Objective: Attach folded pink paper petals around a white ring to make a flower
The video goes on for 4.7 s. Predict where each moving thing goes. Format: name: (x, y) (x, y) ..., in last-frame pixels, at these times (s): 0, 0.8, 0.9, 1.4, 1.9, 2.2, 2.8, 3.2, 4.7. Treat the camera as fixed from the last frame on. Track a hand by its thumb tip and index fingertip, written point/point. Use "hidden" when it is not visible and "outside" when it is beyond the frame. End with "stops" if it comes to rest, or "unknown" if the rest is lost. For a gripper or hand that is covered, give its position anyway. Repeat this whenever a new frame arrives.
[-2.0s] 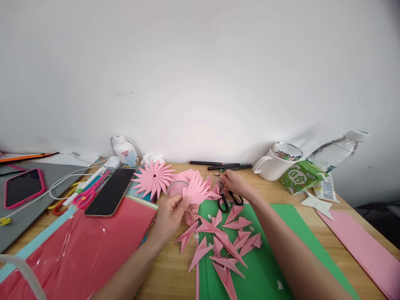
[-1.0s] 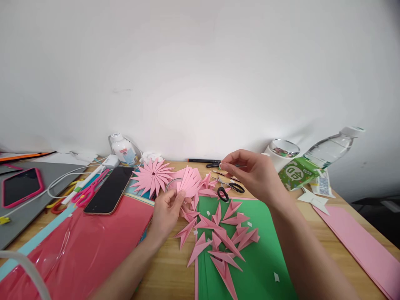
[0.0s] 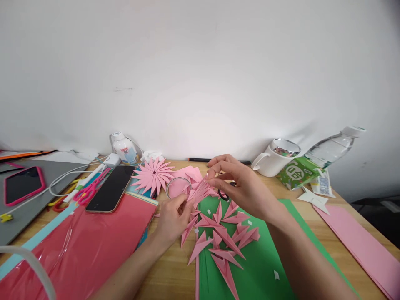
left hand: (195, 201)/(190, 215) (192, 201)/(195, 187) (192, 202)/(197, 191) (189, 201)/(197, 200) (188, 201)/(197, 200) (189, 201)/(197, 201) (187, 200)/(195, 197) (188, 199)/(190, 189) (191, 200)/(196, 201)
right hand: (211, 180)/(208, 182) (205, 190)/(190, 172) (206, 190)/(189, 172) (200, 193)/(195, 187) (200, 184)/(199, 198) (200, 185)/(200, 199) (198, 188)/(195, 196) (201, 191)/(196, 199) (201, 196)/(206, 199)

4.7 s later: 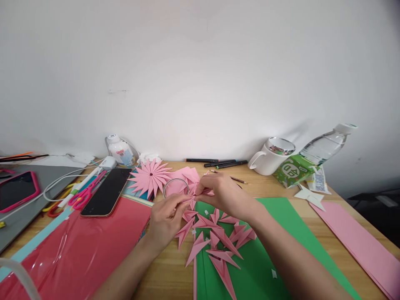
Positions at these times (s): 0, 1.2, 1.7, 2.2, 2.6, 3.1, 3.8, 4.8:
right hand: (198, 197)/(202, 200) (204, 194)/(203, 201) (205, 189)/(203, 198) (205, 193)/(206, 202) (206, 192)/(205, 199) (207, 193)/(207, 200) (206, 188)/(199, 181) (202, 192)/(203, 198)

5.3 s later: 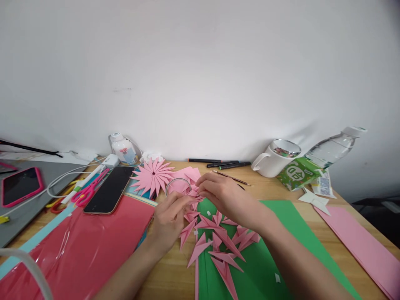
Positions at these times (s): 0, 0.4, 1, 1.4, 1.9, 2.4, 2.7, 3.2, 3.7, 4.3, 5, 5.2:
left hand: (182, 202)/(197, 203) (182, 202)/(196, 201) (188, 202)/(196, 192) (192, 201)/(193, 193) (193, 202)/(197, 202) (188, 200)/(196, 198) (183, 198)/(193, 195) (184, 198)/(193, 194) (184, 198)/(193, 194) (186, 200)/(196, 199) (185, 203)/(199, 201) (185, 203)/(199, 200)
right hand: (205, 191)/(200, 199) (204, 193)/(198, 199) (212, 195)/(214, 203) (207, 198)/(202, 194) (207, 190)/(202, 193) (207, 190)/(201, 194) (203, 191)/(195, 197) (204, 190)/(200, 203) (204, 191)/(202, 204) (204, 192)/(198, 197) (208, 192)/(204, 199) (208, 193)/(202, 201)

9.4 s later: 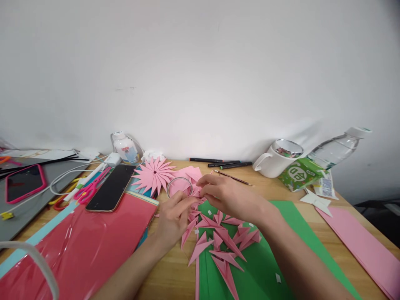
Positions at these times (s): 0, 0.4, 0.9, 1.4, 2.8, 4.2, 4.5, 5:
fan of joined pink paper petals: (198, 196) (199, 192) (199, 193) (201, 193) (197, 192) (197, 189) stops
left hand: (188, 201)/(201, 201) (189, 203)/(202, 203) (189, 203)/(202, 205) (191, 200)/(198, 199) (190, 195)/(192, 187) (189, 194)/(188, 186) (186, 192)/(184, 184) (187, 192)/(185, 184)
right hand: (208, 195)/(205, 203) (208, 198)/(207, 205) (208, 197)/(207, 206) (250, 255)/(245, 246) (203, 185)/(198, 179) (190, 187)/(195, 177) (189, 183)/(198, 174) (190, 184)/(190, 171)

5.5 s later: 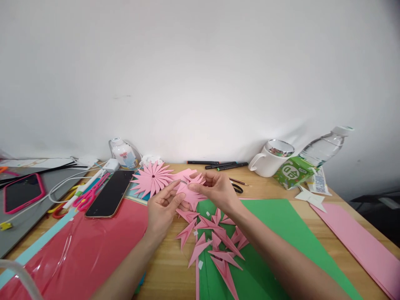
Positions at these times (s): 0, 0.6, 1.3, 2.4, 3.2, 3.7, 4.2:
fan of joined pink paper petals: (191, 191) (191, 187) (187, 188) (194, 198) (181, 189) (181, 190) (183, 192)
left hand: (186, 194)/(180, 182) (183, 198)/(184, 193) (194, 199)/(191, 200) (202, 215)/(198, 210) (184, 189)/(187, 191) (191, 195)/(190, 197) (191, 195)/(189, 200)
right hand: (189, 187)/(190, 180) (193, 195)/(191, 180) (189, 193)/(198, 189) (200, 200)/(204, 187) (204, 210)/(202, 207) (193, 208)/(189, 199) (193, 208)/(190, 211)

